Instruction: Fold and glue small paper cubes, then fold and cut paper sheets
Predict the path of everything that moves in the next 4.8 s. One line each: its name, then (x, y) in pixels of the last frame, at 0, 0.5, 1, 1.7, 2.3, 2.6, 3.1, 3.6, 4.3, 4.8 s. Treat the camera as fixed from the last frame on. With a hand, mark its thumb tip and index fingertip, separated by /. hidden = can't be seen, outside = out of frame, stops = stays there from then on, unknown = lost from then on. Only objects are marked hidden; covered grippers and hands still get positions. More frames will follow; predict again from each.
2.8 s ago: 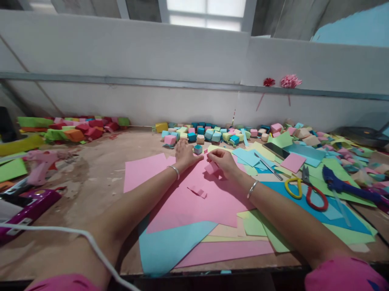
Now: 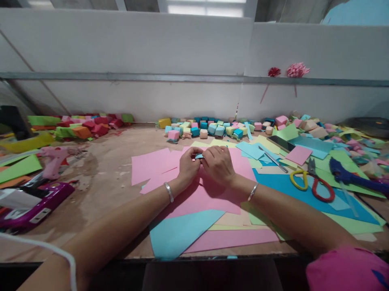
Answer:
pink paper cube shell: hidden (203, 170) (203, 170) (203, 159) (206, 152) (207, 152) (202, 154) (205, 155) (201, 155) (204, 160)
left hand: (199, 161)/(202, 153) (196, 158)/(194, 150) (195, 159)/(194, 153) (194, 159)/(196, 150) (202, 159)/(199, 148) (202, 153)/(205, 145) (198, 149)/(201, 148) (204, 152)/(203, 146) (207, 156)/(204, 148) (204, 155)/(207, 151)
right hand: (204, 158)/(203, 159) (213, 149)/(212, 156) (211, 152)/(210, 158) (204, 166)/(206, 152) (208, 158)/(208, 145) (209, 157)/(207, 145) (207, 160)/(203, 149) (207, 162)/(205, 151) (205, 160)/(202, 151) (205, 158)/(206, 155)

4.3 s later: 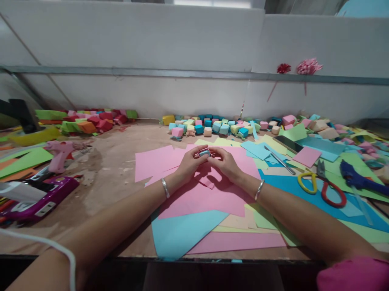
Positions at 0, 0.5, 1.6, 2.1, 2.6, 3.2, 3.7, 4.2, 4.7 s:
small folded pink paper strip: (207, 184) (207, 184) (207, 184) (207, 184) (201, 177) (193, 169) (195, 170) stops
dark blue hot glue gun: (359, 178) (359, 178) (359, 178) (311, 144) (279, 122) (235, 165) (232, 174) (229, 176) (226, 178)
left hand: (212, 155)/(208, 146) (208, 153)/(211, 150) (199, 178)/(203, 175) (193, 173)/(195, 167) (194, 176)/(201, 164) (191, 172)/(190, 164) (190, 173)/(193, 166) (192, 173)/(195, 168) (190, 174)/(192, 170)
right hand: (209, 158)/(207, 150) (209, 156)/(210, 153) (388, 180)/(374, 172) unknown

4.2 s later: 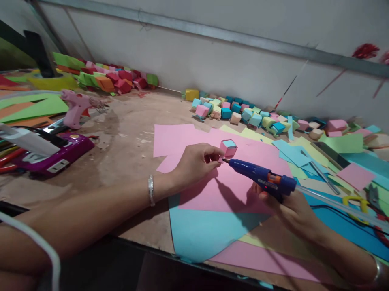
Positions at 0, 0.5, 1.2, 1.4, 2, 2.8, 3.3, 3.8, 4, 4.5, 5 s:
small folded pink paper strip: (220, 161) (221, 161) (220, 159) (221, 157) (221, 159) (218, 156) (216, 150) (214, 144) (218, 141) (242, 136) (243, 143)
dark blue hot glue gun: (264, 177) (261, 179) (262, 179) (263, 178) (258, 179) (261, 175) outside outside stops
right hand: (258, 192)/(255, 197) (256, 193)/(255, 197) (257, 192)/(256, 196) (258, 192)/(257, 195) (256, 194)/(255, 198) (258, 188)/(259, 191) outside outside/(385, 178) (281, 167)/(274, 166) (243, 137)/(244, 141) (250, 144)/(247, 145)

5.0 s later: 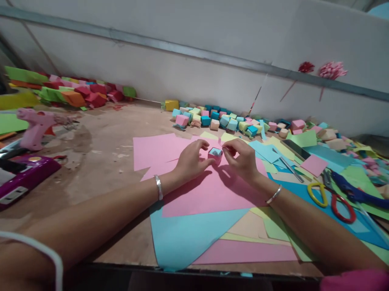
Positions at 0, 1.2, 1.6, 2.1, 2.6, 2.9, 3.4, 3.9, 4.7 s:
small light blue paper cube: (215, 152) (216, 156) (215, 160) stops
small folded pink paper strip: (222, 148) (218, 150) (216, 155) (217, 155) (217, 155) hidden hidden hidden hidden
left hand: (212, 160)/(209, 149) (217, 162)/(211, 147) (216, 165)/(214, 149) (214, 166)/(214, 151) (213, 165)/(214, 151) (216, 165)/(217, 158) stops
right hand: (226, 149)/(223, 150) (224, 154)/(221, 158) (223, 157)/(218, 159) (223, 161)/(219, 163) (223, 162)/(218, 164) (224, 158)/(217, 162) (222, 160)/(217, 157) (216, 167)/(216, 160) (217, 165)/(218, 159)

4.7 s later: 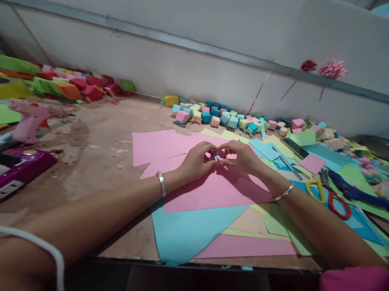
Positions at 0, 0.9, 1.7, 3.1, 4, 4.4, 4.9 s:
pink paper cube shell: (217, 158) (216, 157) (217, 156) (221, 149) (223, 118) (197, 121) (210, 114)
left hand: (219, 161)/(220, 153) (219, 161)/(219, 154) (217, 161)/(219, 146) (215, 155)/(217, 143) (211, 163)/(218, 159) (213, 167)/(220, 163) (213, 167)/(220, 163)
right hand: (218, 162)/(219, 156) (218, 157)/(219, 154) (217, 156)/(221, 156) (219, 157)/(218, 139) (228, 125)/(222, 113) (205, 121)/(194, 120) (218, 115)/(209, 113)

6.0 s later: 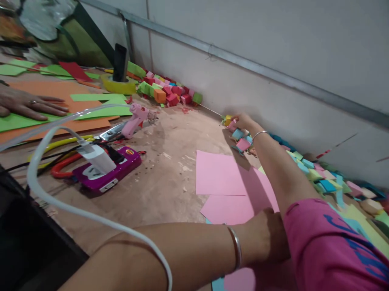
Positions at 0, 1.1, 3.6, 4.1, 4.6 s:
left hand: (294, 245)/(287, 246) (290, 236)/(296, 230) unknown
right hand: (229, 122)/(231, 120) (258, 139)/(255, 132) unknown

